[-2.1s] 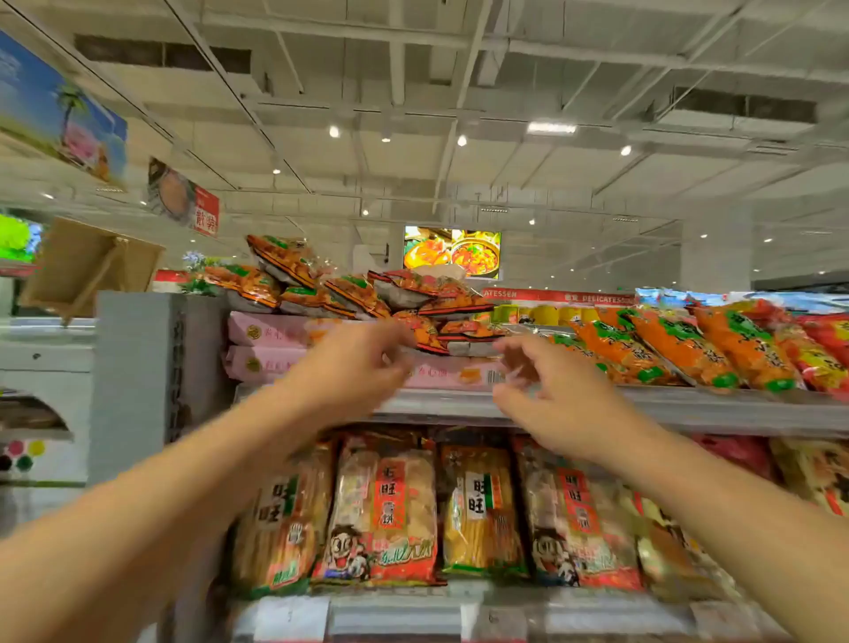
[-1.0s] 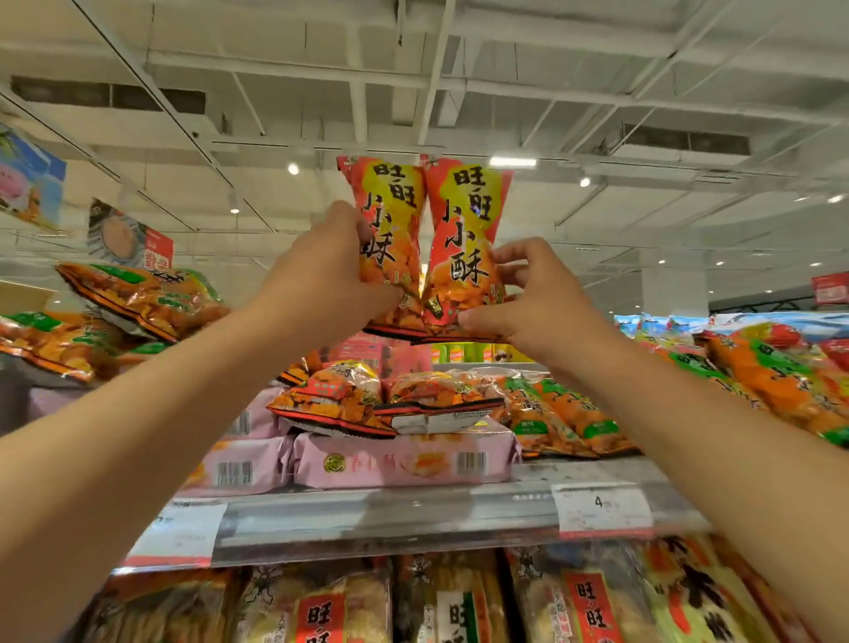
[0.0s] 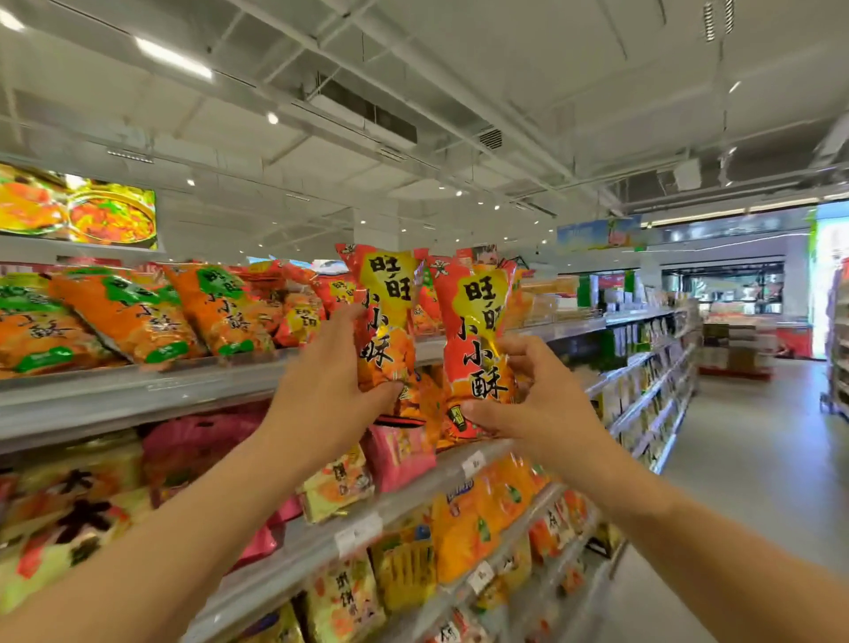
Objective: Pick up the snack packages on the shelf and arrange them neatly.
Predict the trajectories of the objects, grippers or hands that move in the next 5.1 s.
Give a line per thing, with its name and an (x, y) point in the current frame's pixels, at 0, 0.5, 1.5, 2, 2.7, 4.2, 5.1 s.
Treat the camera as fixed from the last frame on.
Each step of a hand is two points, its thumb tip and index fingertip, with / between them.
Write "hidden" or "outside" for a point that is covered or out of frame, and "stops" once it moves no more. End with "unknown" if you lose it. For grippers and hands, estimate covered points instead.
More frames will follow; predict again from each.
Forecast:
red and yellow snack bag: (385, 327) (421, 311) (409, 306) (420, 306) hidden hidden hidden
red and yellow snack bag: (475, 343) (512, 327) (428, 302) (431, 302) hidden hidden hidden
left hand: (401, 386)/(368, 307) (432, 343)/(400, 294) (426, 326)/(388, 299) (441, 322)/(394, 292) (170, 448)/(103, 429) unknown
right hand: (461, 406)/(487, 339) (499, 365)/(516, 328) (426, 314)/(424, 304) (432, 311)/(430, 291) (199, 393)/(165, 349) outside outside

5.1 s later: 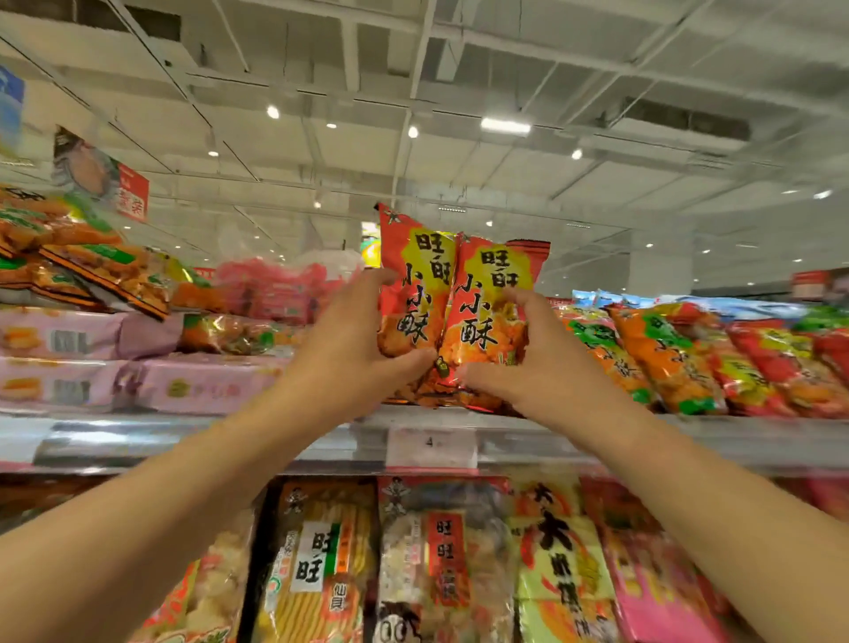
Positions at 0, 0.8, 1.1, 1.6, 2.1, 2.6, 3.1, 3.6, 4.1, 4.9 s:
red and yellow snack bag: (414, 297) outside (841, 333) (818, 359) (812, 366) (826, 360) stops
red and yellow snack bag: (486, 313) outside outside outside outside (847, 361) stops
orange and green snack bag: (46, 223) (46, 223) (46, 223) (46, 223) (46, 223) (46, 223) (46, 223) (46, 223) (46, 223) (19, 203)
left hand: (437, 354)/(408, 277) outside outside/(827, 319) (837, 388)/(797, 344) (835, 396)/(783, 351) (809, 448)/(734, 406) (579, 563)/(515, 478) (282, 511)/(253, 421) (116, 433)/(133, 391) (57, 241)/outside
right hand: (450, 373)/(494, 284) outside outside outside outside outside (622, 492)/(590, 412) (436, 487)/(423, 399) (156, 357)/(168, 340) (81, 262)/(105, 284)

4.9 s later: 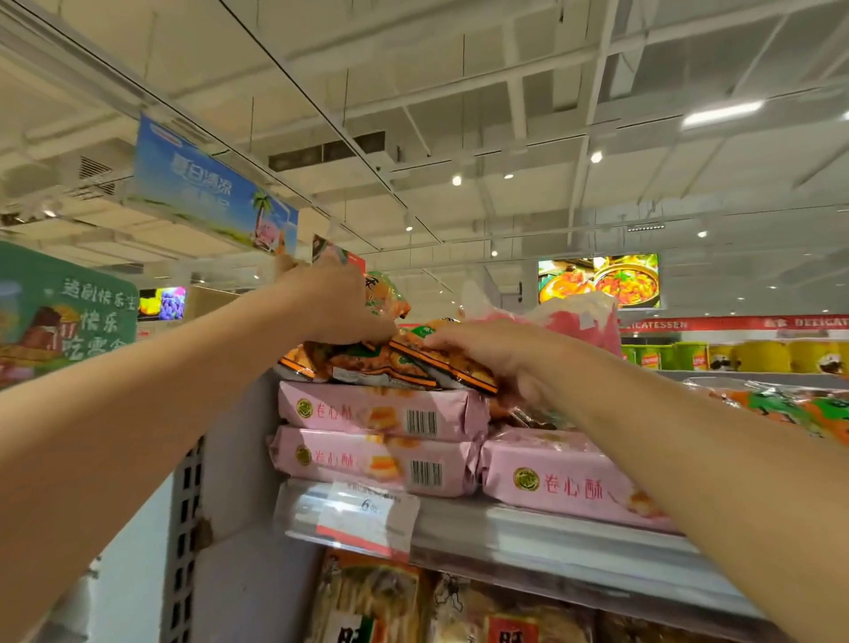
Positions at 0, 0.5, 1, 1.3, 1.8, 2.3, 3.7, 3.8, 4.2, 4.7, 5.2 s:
orange and green snack bag: (365, 294) (472, 228) outside hidden hidden outside outside stops
orange and green snack bag: (440, 355) (538, 278) outside hidden hidden outside outside stops
left hand: (396, 323)/(345, 280) (506, 317)/(457, 203) outside unknown
right hand: (420, 341)/(435, 360) (519, 362)/(563, 239) outside unknown

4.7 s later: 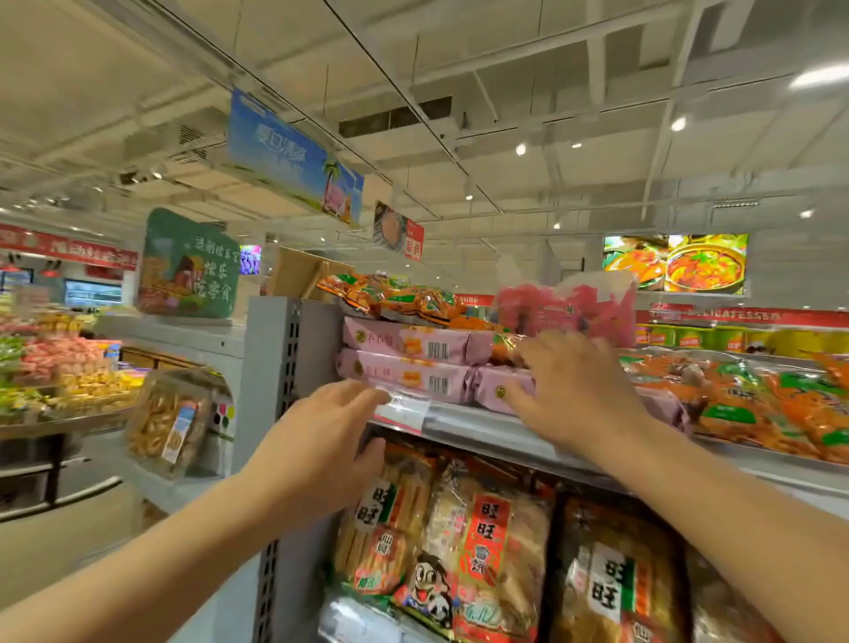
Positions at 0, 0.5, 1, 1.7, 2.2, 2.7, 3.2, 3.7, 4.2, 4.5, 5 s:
orange and green snack bag: (358, 292) (358, 292) (369, 294) (556, 272) outside outside outside outside outside stops
orange and green snack bag: (418, 305) (418, 305) (416, 300) (661, 313) outside outside outside outside outside stops
left hand: (381, 438)/(387, 393) (362, 268)/(356, 253) (384, 289)/(361, 293) (569, 290)/(539, 268) outside outside outside outside outside outside outside
right hand: (506, 377)/(514, 360) (412, 274)/(436, 284) (394, 292)/(425, 297) (629, 365)/(678, 276) outside outside outside outside outside outside outside

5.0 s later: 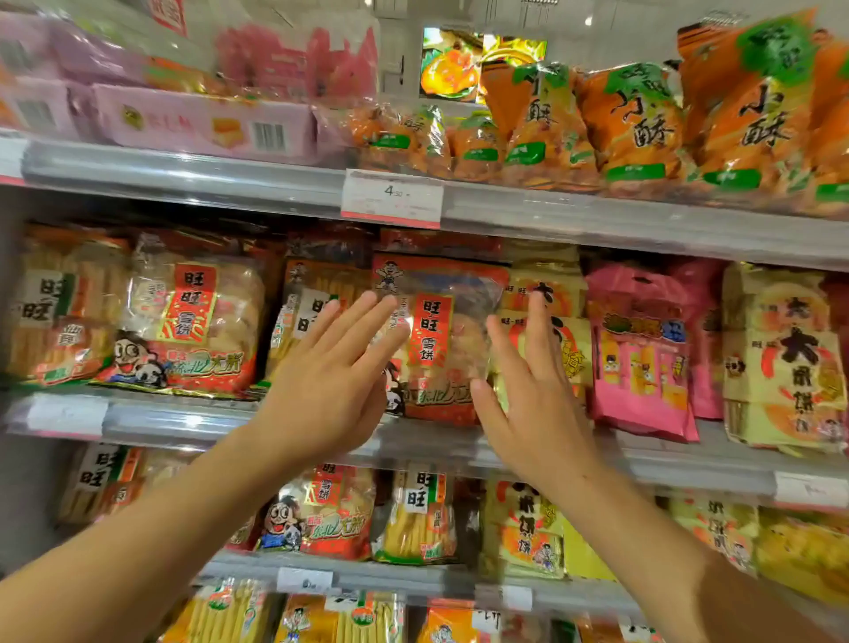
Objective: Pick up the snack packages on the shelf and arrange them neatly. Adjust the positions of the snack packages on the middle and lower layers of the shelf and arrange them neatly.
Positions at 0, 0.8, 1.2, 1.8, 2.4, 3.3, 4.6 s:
red-trimmed round rice cracker bag: (190, 316) (190, 316) (190, 316) (205, 313) (43, 303) (227, 310) (308, 337)
green-trimmed senbei cracker bag: (312, 316) (312, 316) (312, 316) (317, 331) (207, 302) (172, 307) (172, 307)
left hand: (374, 380)/(399, 329) (55, 473)/(84, 412) (129, 361)/(109, 308) (164, 353)/(144, 310) (4, 354)/outside (174, 352)/(157, 288) (335, 461)/(348, 410)
right hand: (475, 377)/(490, 312) (168, 460)/(185, 399) (240, 375)/(274, 338) (268, 372)/(354, 339) (209, 336)/(222, 311) (236, 376)/(264, 332) (364, 425)/(362, 382)

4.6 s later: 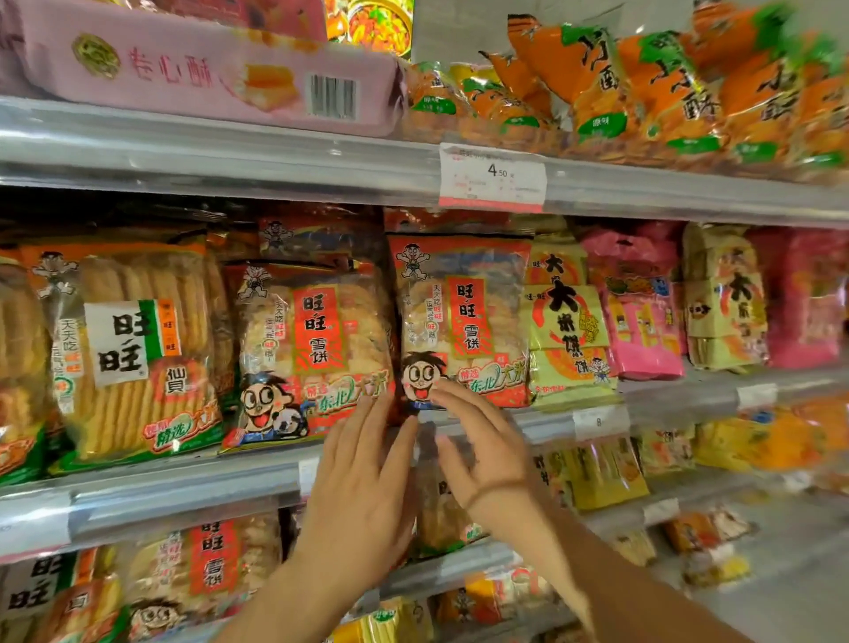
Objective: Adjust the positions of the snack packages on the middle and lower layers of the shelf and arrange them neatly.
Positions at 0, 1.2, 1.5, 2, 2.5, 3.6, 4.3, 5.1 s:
pink snack stick bag: (637, 308) (637, 308) (637, 308) (638, 305) (665, 305) (654, 322) (688, 322) (699, 299)
pale yellow rice cracker pack: (727, 302) (727, 302) (727, 302) (727, 302) (727, 302) (658, 310) (655, 311) (651, 313)
left hand: (409, 481)/(406, 421) (607, 442)/(574, 401) (603, 383)/(574, 363) (606, 368)/(566, 316) (704, 333)/(656, 315) (682, 360)/(661, 348) (703, 357)/(689, 340) (670, 362)/(647, 334)
right hand: (439, 434)/(424, 388) (682, 419)/(669, 390) (698, 381)/(689, 377) (647, 349)/(662, 340) (706, 352)/(693, 323) (672, 329)/(668, 309) (759, 338)/(735, 333) (726, 339)/(722, 313)

